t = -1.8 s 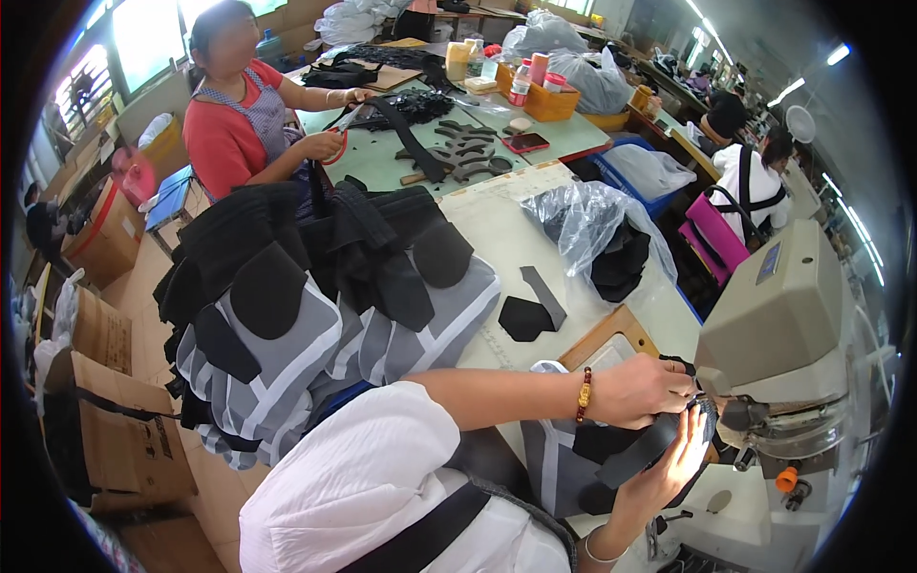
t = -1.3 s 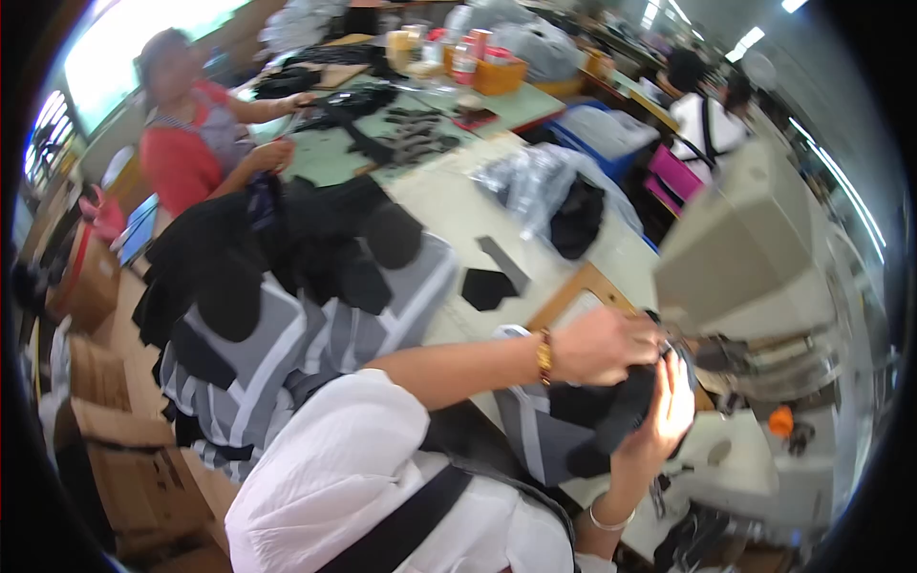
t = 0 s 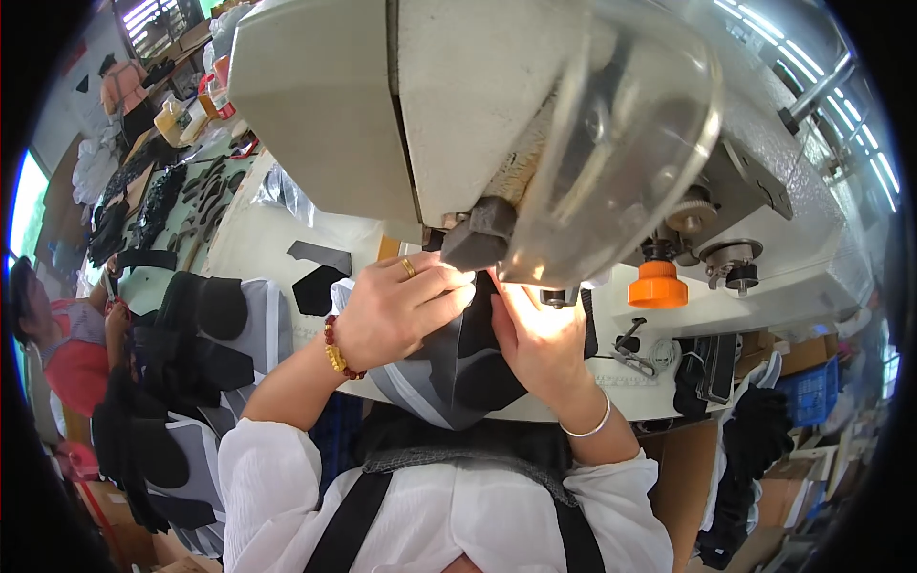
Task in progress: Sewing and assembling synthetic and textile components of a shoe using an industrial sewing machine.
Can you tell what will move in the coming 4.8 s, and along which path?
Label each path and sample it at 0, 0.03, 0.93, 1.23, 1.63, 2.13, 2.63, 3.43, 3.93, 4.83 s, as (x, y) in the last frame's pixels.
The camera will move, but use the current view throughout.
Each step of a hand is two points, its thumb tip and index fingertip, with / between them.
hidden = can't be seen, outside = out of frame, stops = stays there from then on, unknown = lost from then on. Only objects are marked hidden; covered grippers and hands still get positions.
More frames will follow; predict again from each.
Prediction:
grey and black shoe upper: (466, 370) (466, 368) (483, 354) (465, 354) (535, 313) (567, 326) (567, 340) (577, 324) (544, 309) (521, 294)
dark grey synthetic strip: (444, 358) (441, 357) (452, 324) (424, 301) (422, 308) (431, 325) (433, 338) (429, 334) (422, 292) (440, 290)
left hand: (447, 306)/(463, 293) (448, 307)/(463, 293) (439, 290)/(451, 274) (447, 287)/(431, 263) (465, 291)/(469, 290) (441, 287)/(444, 271) (415, 299)/(448, 291) (424, 288)/(455, 260) (418, 269)/(444, 272) (446, 271)/(458, 263)
right hand: (508, 304)/(494, 267) (509, 305)/(494, 268) (510, 276)/(511, 270) (475, 326)/(503, 291) (485, 360)/(485, 340) (474, 353)/(480, 337) (467, 350)/(475, 328) (479, 330)/(476, 302) (470, 365)/(486, 302) (504, 303)/(480, 272)

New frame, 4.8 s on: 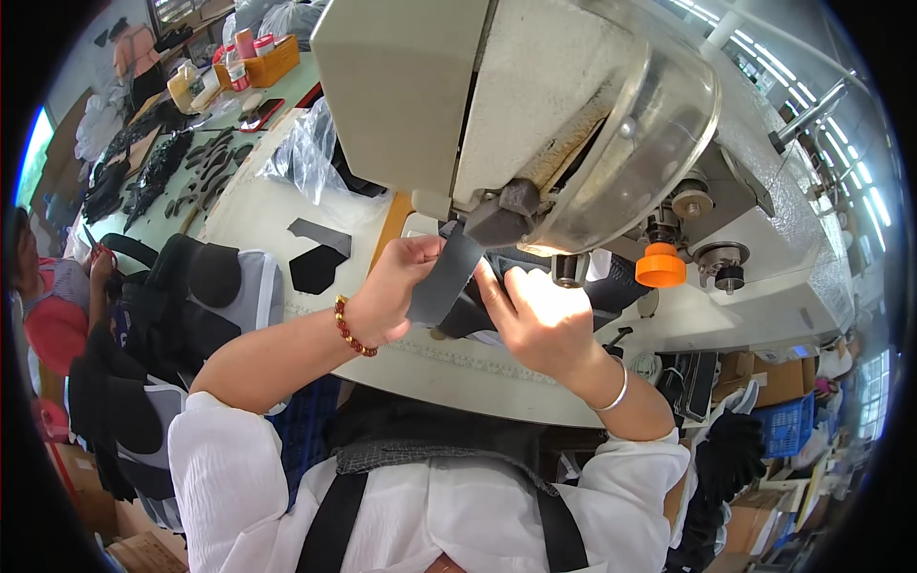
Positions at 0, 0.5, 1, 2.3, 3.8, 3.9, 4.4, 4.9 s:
grey and black shoe upper: (523, 286) (513, 289) (502, 296) (489, 301) (501, 307) (503, 309) (491, 306) (486, 307)
dark grey synthetic strip: (446, 275) (429, 273) (434, 304) (436, 309) (460, 317) (465, 318) (441, 299) (412, 258)
left hand: (454, 257)/(466, 251) (449, 264)/(462, 255) (431, 261)/(451, 251) (429, 284)/(458, 272) (451, 280)/(467, 270) (456, 279)/(471, 269) (450, 276)/(469, 257) (446, 252)/(446, 240)
right hand: (506, 294)/(488, 261) (500, 297)/(481, 258) (499, 303)/(476, 260) (493, 310)/(481, 280) (545, 294)/(497, 249) (557, 296)/(509, 256) (525, 286)/(526, 279) (527, 290)/(527, 280)

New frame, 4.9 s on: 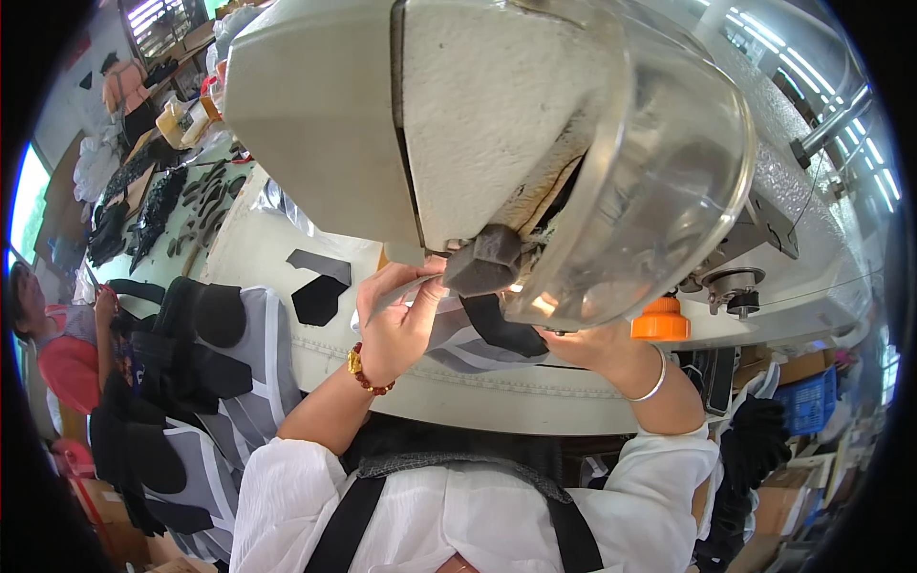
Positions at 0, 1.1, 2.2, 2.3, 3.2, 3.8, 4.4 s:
grey and black shoe upper: (487, 332) (503, 329) (451, 306) (452, 306) (446, 310) (442, 309) (447, 302)
dark grey synthetic strip: (405, 291) (458, 338) (480, 296) (481, 296) (476, 303) (476, 312) (491, 310)
grey and black shoe upper: hidden hidden (350, 226) (368, 225) (260, 197) (251, 277) (240, 276)
left hand: (440, 280)/(439, 267) (449, 307)/(472, 292) (341, 206)/(353, 178) (360, 223)/(383, 176) (237, 104)/(261, 100) (222, 195)/(243, 199) (172, 183)/(196, 194)
right hand: (528, 309)/(528, 299) (559, 302)/(518, 273) (544, 286)/(504, 252) (546, 285)/(505, 252) (541, 287)/(502, 253) (537, 291)/(504, 255) (535, 289)/(515, 252)

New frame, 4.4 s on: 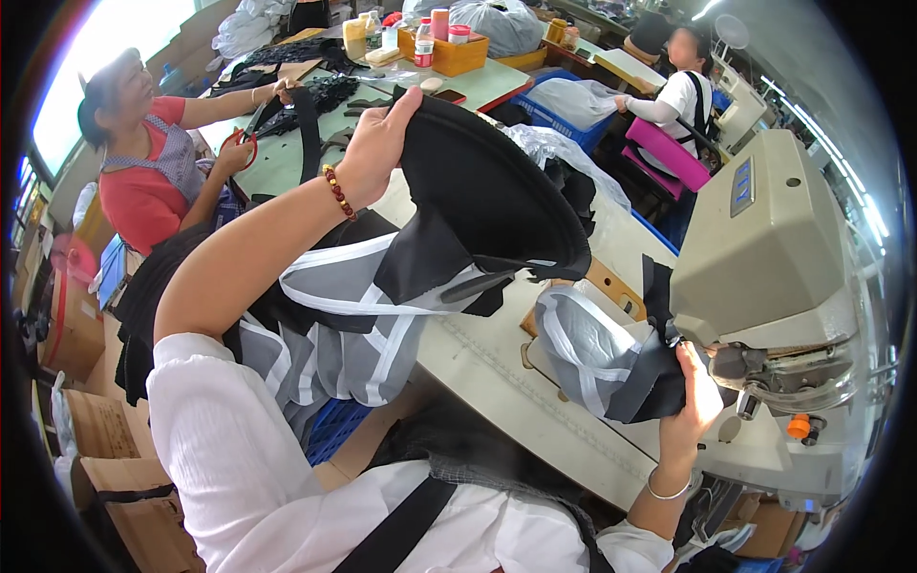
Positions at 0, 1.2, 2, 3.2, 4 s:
grey and black shoe upper: (609, 355) (608, 359) (637, 397) (656, 380) (655, 378)
dark grey synthetic strip: (640, 378) (640, 377) (618, 377) (609, 348) (624, 349)
grey and black shoe upper: (444, 229) (432, 253) stops
left hand: (416, 93)/(430, 121) (411, 134)/(415, 143) (599, 361)/(649, 346) (578, 388)/(584, 366) (603, 325)/(631, 299)
right hand: (676, 377)/(685, 345) (677, 385)/(686, 343) (649, 390)/(661, 364) (662, 378)/(684, 355) (661, 390)/(669, 369)

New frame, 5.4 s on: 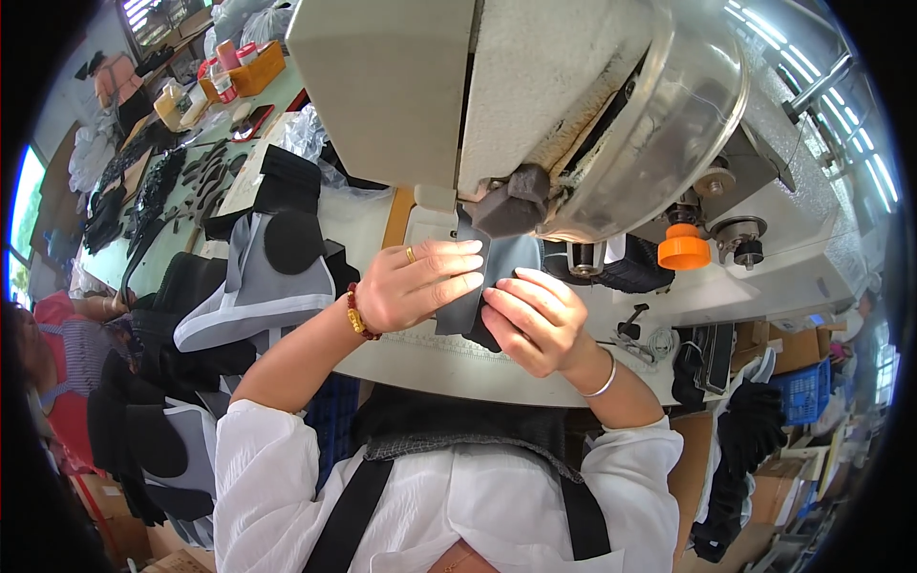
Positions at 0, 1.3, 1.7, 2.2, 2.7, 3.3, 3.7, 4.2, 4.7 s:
grey and black shoe upper: (519, 272) (514, 289) (515, 287) (514, 286) (507, 280) (507, 275) (499, 274) (496, 272) (512, 282)
dark grey synthetic strip: (461, 294) (464, 241) (468, 238) hidden hidden hidden hidden hidden hidden
left hand: (454, 286)/(471, 274) (466, 302)/(468, 296) (467, 299)/(470, 293) (471, 283)/(476, 281) (461, 275)/(470, 266) (458, 271)/(468, 261) (458, 268)/(473, 255) (456, 279)/(469, 265) (463, 279)/(473, 273)
right hand: (493, 323)/(493, 314) (544, 283)/(539, 267) (542, 274)/(533, 263) (548, 281)/(545, 275) (549, 279)/(549, 260) (516, 278)/(507, 254) (511, 284)/(504, 280) (516, 284)/(505, 273) (581, 244)/(556, 243)

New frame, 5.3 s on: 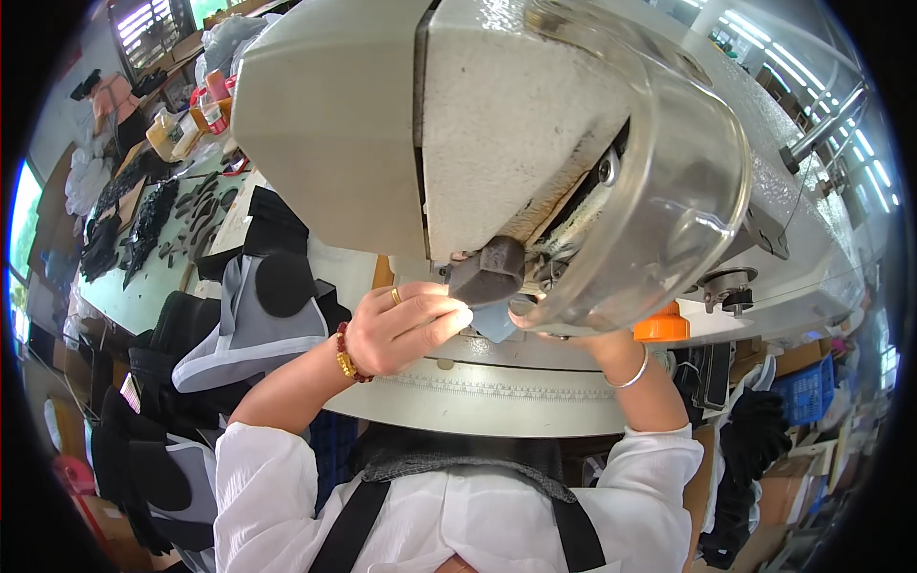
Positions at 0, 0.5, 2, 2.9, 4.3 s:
grey and black shoe upper: (496, 319) (476, 313) (497, 321) hidden (596, 353)
left hand: (443, 328)/(455, 317) (442, 322)/(450, 309) (443, 326)/(457, 316) (442, 287)/(446, 286) (508, 401)/(513, 362)
right hand: (529, 303)/(513, 292) (491, 327)/(478, 323) (590, 283)/(563, 268) (543, 269)/(529, 248) (578, 381)/(588, 374)

